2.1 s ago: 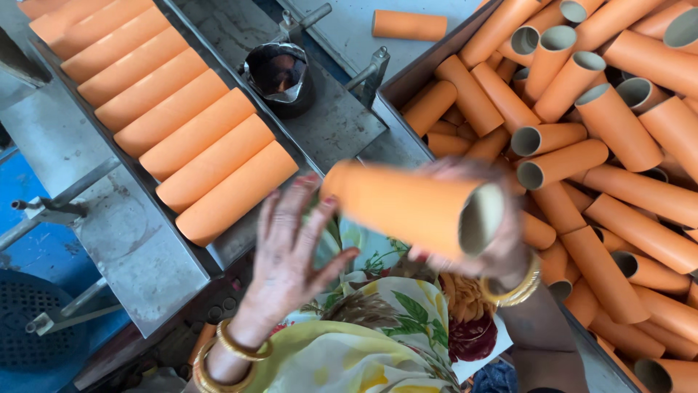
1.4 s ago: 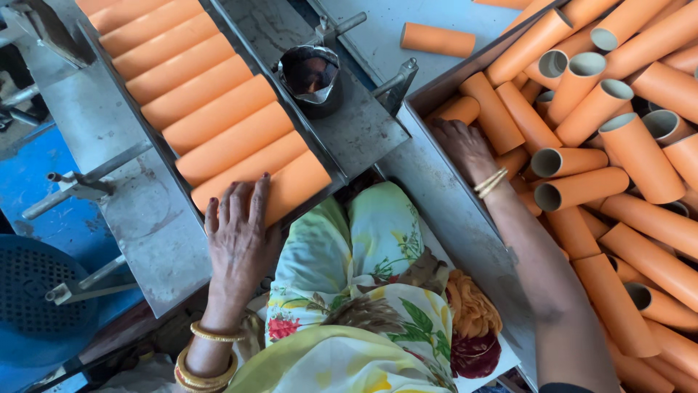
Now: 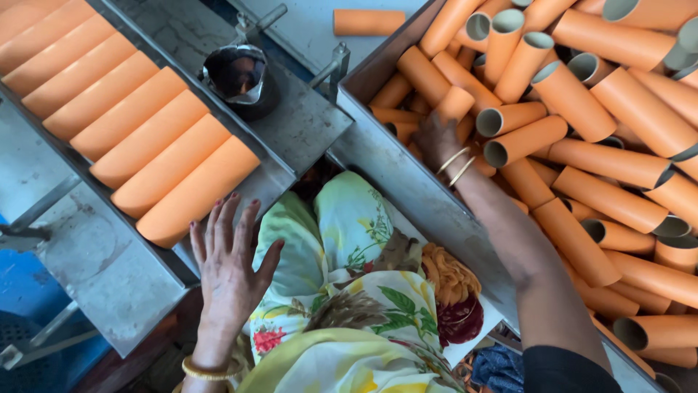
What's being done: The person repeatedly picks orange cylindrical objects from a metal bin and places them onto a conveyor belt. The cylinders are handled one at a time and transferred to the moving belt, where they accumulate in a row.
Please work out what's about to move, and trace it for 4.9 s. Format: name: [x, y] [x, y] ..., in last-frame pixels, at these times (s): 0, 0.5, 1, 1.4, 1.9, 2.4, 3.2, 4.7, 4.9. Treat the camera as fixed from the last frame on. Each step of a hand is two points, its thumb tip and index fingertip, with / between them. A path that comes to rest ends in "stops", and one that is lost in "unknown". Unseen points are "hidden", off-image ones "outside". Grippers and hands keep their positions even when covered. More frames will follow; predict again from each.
orange cardboard tube: [447, 112] [435, 96] [320, 201] [212, 185] [184, 168] [177, 151] stops
orange cardboard tube: [511, 118] [511, 118] [511, 118] [509, 118] [524, 81] [242, 176] [222, 163] [184, 72] [184, 72]
orange cardboard tube: [526, 140] [526, 140] [526, 140] [531, 138] [510, 129] [270, 212] [246, 203] [196, 168] [196, 168]
orange cardboard tube: hidden hidden hidden hidden hidden hidden [554, 94] [263, 191] [232, 190]
orange cardboard tube: hidden hidden hidden hidden hidden hidden hidden [429, 177] [444, 183]
left hand: [280, 242]/[252, 202] [286, 246]/[265, 204] [295, 236]/[280, 181] [220, 214]/[185, 176] [222, 204]/[185, 174] [261, 242]/[216, 186] [238, 236]/[197, 177] [260, 234]/[235, 178] [240, 223]/[212, 177]
right hand: [418, 153]/[416, 132] [435, 120]/[452, 80] [379, 195]/[375, 154] [493, 142]/[491, 124] [571, 139]/[568, 121] [299, 181]/[291, 167] [489, 116]/[509, 93] [465, 185]/[470, 172] [502, 181]/[508, 172]

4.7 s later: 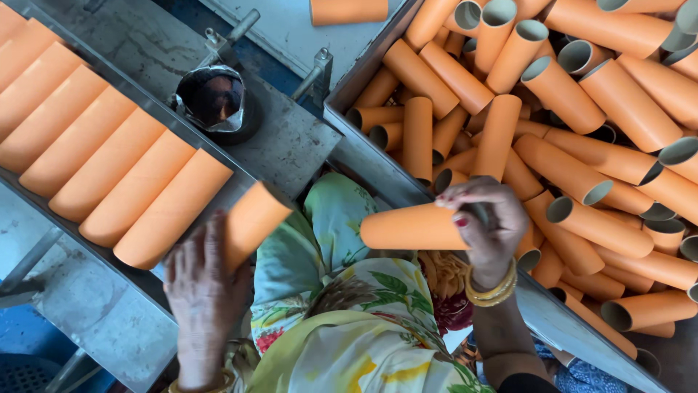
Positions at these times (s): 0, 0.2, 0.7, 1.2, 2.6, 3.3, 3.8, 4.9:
orange cardboard tube: [246, 226] [214, 225] [128, 190] [128, 190] [128, 190] [128, 190] [128, 190] hidden
orange cardboard tube: [420, 227] [436, 222] [350, 235] [215, 232] [155, 218] stops
orange cardboard tube: [418, 140] [418, 140] [418, 140] [414, 135] [219, 248] [110, 205] stops
orange cardboard tube: [496, 139] [496, 139] [496, 139] [496, 139] [497, 139] [430, 169] [230, 239] [176, 233]
left hand: [249, 263]/[216, 212] [228, 253]/[191, 211] [339, 277]/[321, 217] [231, 261]/[186, 226] [242, 265]/[198, 223] [265, 268]/[229, 230] [239, 271]/[203, 223] [203, 249]/[161, 221]
right hand: [459, 213]/[464, 197] [497, 203]/[503, 192] [372, 209]/[368, 197] [398, 123]/[405, 94] [478, 180]/[481, 143] [483, 195]/[486, 172] [459, 150]/[451, 126] [490, 111]/[470, 91]

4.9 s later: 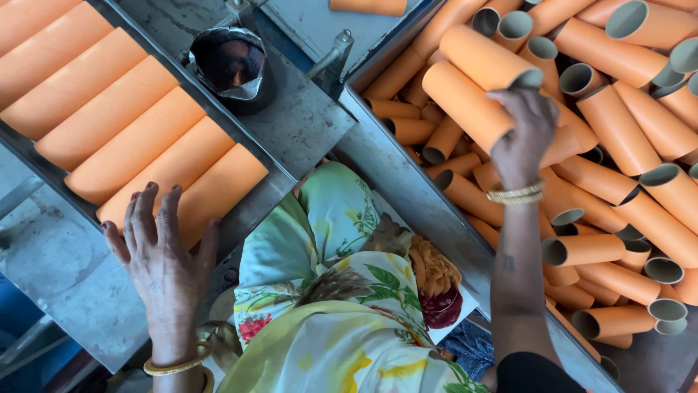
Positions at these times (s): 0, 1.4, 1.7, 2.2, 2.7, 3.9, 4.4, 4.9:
orange cardboard tube: [211, 200] [218, 175] [218, 175] [218, 175] [218, 175] hidden hidden hidden
orange cardboard tube: [491, 60] [224, 203] [225, 205] [213, 196] [177, 177] [147, 146] [147, 146] hidden
orange cardboard tube: [471, 107] [279, 230] [281, 233] [269, 232] [226, 210] [194, 174] stops
orange cardboard tube: hidden [515, 165] [494, 160] [482, 159] [451, 192] [223, 195] [249, 203] [249, 203]
orange cardboard tube: hidden hidden hidden hidden hidden [539, 114] [383, 257] [238, 214]
orange cardboard tube: hidden hidden hidden hidden hidden hidden [590, 179] [539, 178]
left hand: [212, 225]/[175, 190] [270, 256]/[224, 203] [271, 254]/[224, 205] [256, 254]/[210, 209] [214, 241]/[167, 221] [234, 242]/[201, 203] [348, 277]/[346, 219] [235, 239]/[205, 205]
right hand: [508, 118]/[494, 97] [550, 138]/[580, 121] [521, 130]/[527, 112] [516, 177]/[520, 168] [493, 210]/[494, 201] [527, 129]/[538, 123] [396, 283]/[402, 242] [534, 218]/[569, 190]

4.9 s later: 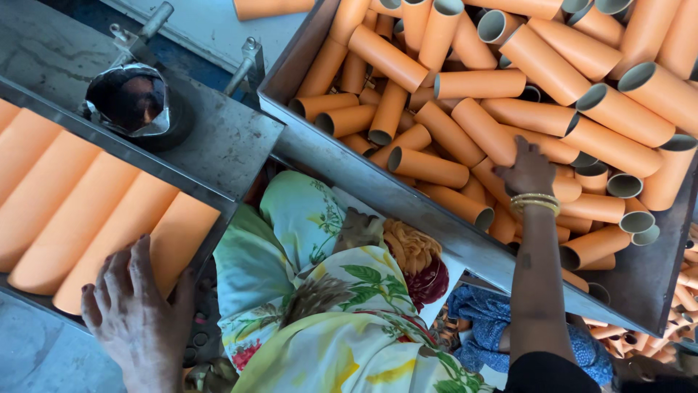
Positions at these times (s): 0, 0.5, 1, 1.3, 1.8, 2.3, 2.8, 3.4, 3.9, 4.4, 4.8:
orange cardboard tube: [174, 247] [141, 257] [141, 257] [141, 257] hidden hidden hidden hidden hidden hidden hidden
orange cardboard tube: [485, 133] [428, 137] [224, 258] [162, 244] [153, 240] [109, 243] stops
orange cardboard tube: [551, 186] [551, 186] [551, 186] [552, 187] [443, 168] hidden hidden hidden hidden hidden hidden
orange cardboard tube: hidden hidden hidden hidden hidden [439, 110] [429, 98] [335, 243] [142, 231] [127, 243] [72, 228]
orange cardboard tube: hidden hidden hidden hidden hidden hidden [495, 134] [495, 134] [493, 127] [482, 86] [298, 226]
left hand: [186, 271]/[140, 246] [269, 274]/[240, 234] [238, 284]/[196, 236] [184, 269]/[124, 247] [195, 271]/[136, 239] [226, 274]/[177, 236] [230, 276]/[188, 240] [318, 265]/[309, 225] [155, 265]/[94, 240] [206, 259]/[147, 216] [278, 270]/[261, 215]
right hand: [493, 173]/[519, 137] [454, 185]/[486, 138] [454, 181]/[473, 154] [523, 194]/[551, 178] [535, 177]/[521, 169] [441, 115]/[451, 77] [424, 107]/[425, 79] [427, 215]/[412, 209] [489, 166]/[514, 122] [485, 135]/[516, 101] [369, 211]/[341, 157]

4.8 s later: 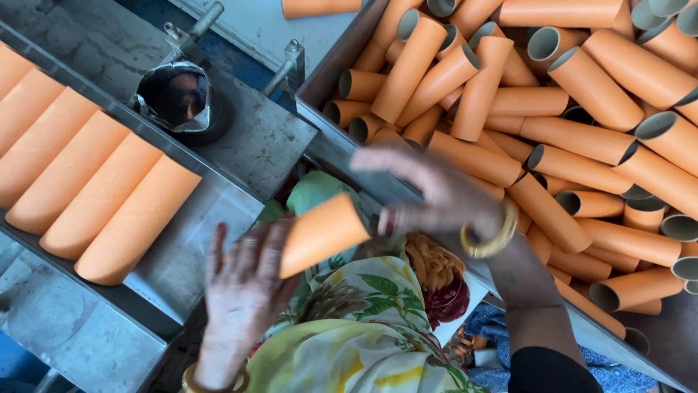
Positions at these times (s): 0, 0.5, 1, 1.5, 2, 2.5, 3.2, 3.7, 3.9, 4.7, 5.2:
orange cardboard tube: [318, 235] [175, 232] [159, 234] [61, 238] [61, 238] [61, 238] [61, 238] [61, 238] hidden hidden hidden
orange cardboard tube: [481, 87] [469, 93] [428, 95] [465, 64] [100, 257] [78, 252] [96, 238] [36, 243] [36, 243] [36, 243] hidden
orange cardboard tube: [438, 85] [438, 85] [399, 96] [448, 119] [175, 285] [150, 262] [153, 252] [112, 267] [112, 267] [112, 267] hidden
orange cardboard tube: [409, 68] [409, 68] [409, 68] [409, 68] [409, 68] [409, 68] [400, 55] [270, 266] [228, 269] [170, 246] [158, 250]
left hand: [296, 272]/[284, 217] [189, 262]/[143, 229] [184, 254]/[142, 229] [180, 258]/[138, 236] [183, 307]/[113, 271] [201, 277]/[142, 237] [185, 268]/[130, 239] [275, 289]/[262, 250] [249, 284]/[216, 237] [196, 262]/[133, 232] [186, 260]/[127, 236]
right hand: [391, 225]/[367, 168] [451, 90]/[466, 45] [424, 110]/[421, 89] [502, 99]/[516, 88] [263, 199]/[256, 185] [251, 169]/[236, 130] [402, 75]/[422, 46] [325, 280]/[301, 226] [307, 259]/[291, 207] [410, 60]/[402, 41] [470, 75]/[465, 67]

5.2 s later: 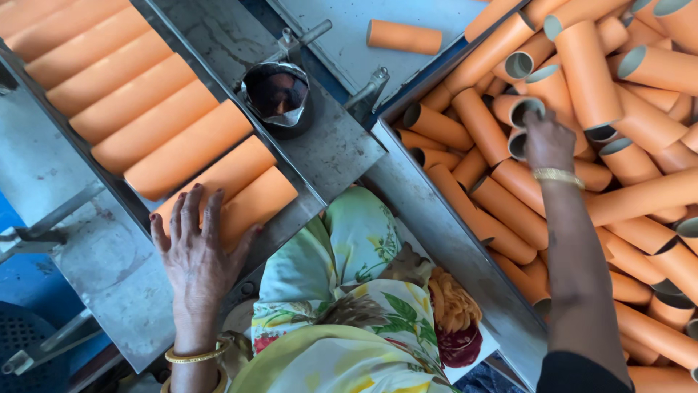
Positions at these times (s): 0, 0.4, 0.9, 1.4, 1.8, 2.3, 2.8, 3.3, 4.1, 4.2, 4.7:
orange cardboard tube: [245, 210] [207, 180] [207, 180] [207, 180] [207, 180] hidden hidden hidden hidden hidden hidden
orange cardboard tube: [518, 110] [573, 121] [262, 204] [243, 198] [228, 188] [224, 180] [211, 180] [211, 180] hidden hidden hidden
orange cardboard tube: [523, 145] [541, 159] [283, 241] [275, 223] [261, 216] [255, 208] [237, 210] [204, 181] stops
orange cardboard tube: hidden hidden hidden [538, 194] [538, 194] [536, 190] [568, 153] [277, 201] [242, 199] [242, 197] [223, 184]
orange cardboard tube: hidden hidden hidden [520, 214] [520, 214] [514, 211] [519, 187] [281, 250] [269, 230] [269, 228] [239, 217]
orange cardboard tube: hidden hidden hidden hidden hidden hidden hidden hidden [477, 134] [478, 134] [480, 155]
left hand: [257, 227]/[217, 191] [253, 222]/[217, 191] [266, 268]/[223, 219] [280, 256]/[251, 203] [266, 243]/[237, 200] [262, 238]/[235, 201] [252, 237]/[225, 208] [263, 279]/[220, 227] [277, 254]/[242, 205] [274, 253]/[243, 205] [291, 260]/[266, 214]
right hand: [536, 131]/[533, 123] [597, 179]/[606, 172] [336, 209]/[327, 189] [423, 169]/[427, 145] [576, 215]/[607, 207] [544, 222]/[549, 215] [584, 202]/[600, 198] [340, 212]/[339, 199] [461, 157]/[473, 136] [472, 180]/[489, 158] [483, 178]/[524, 151]

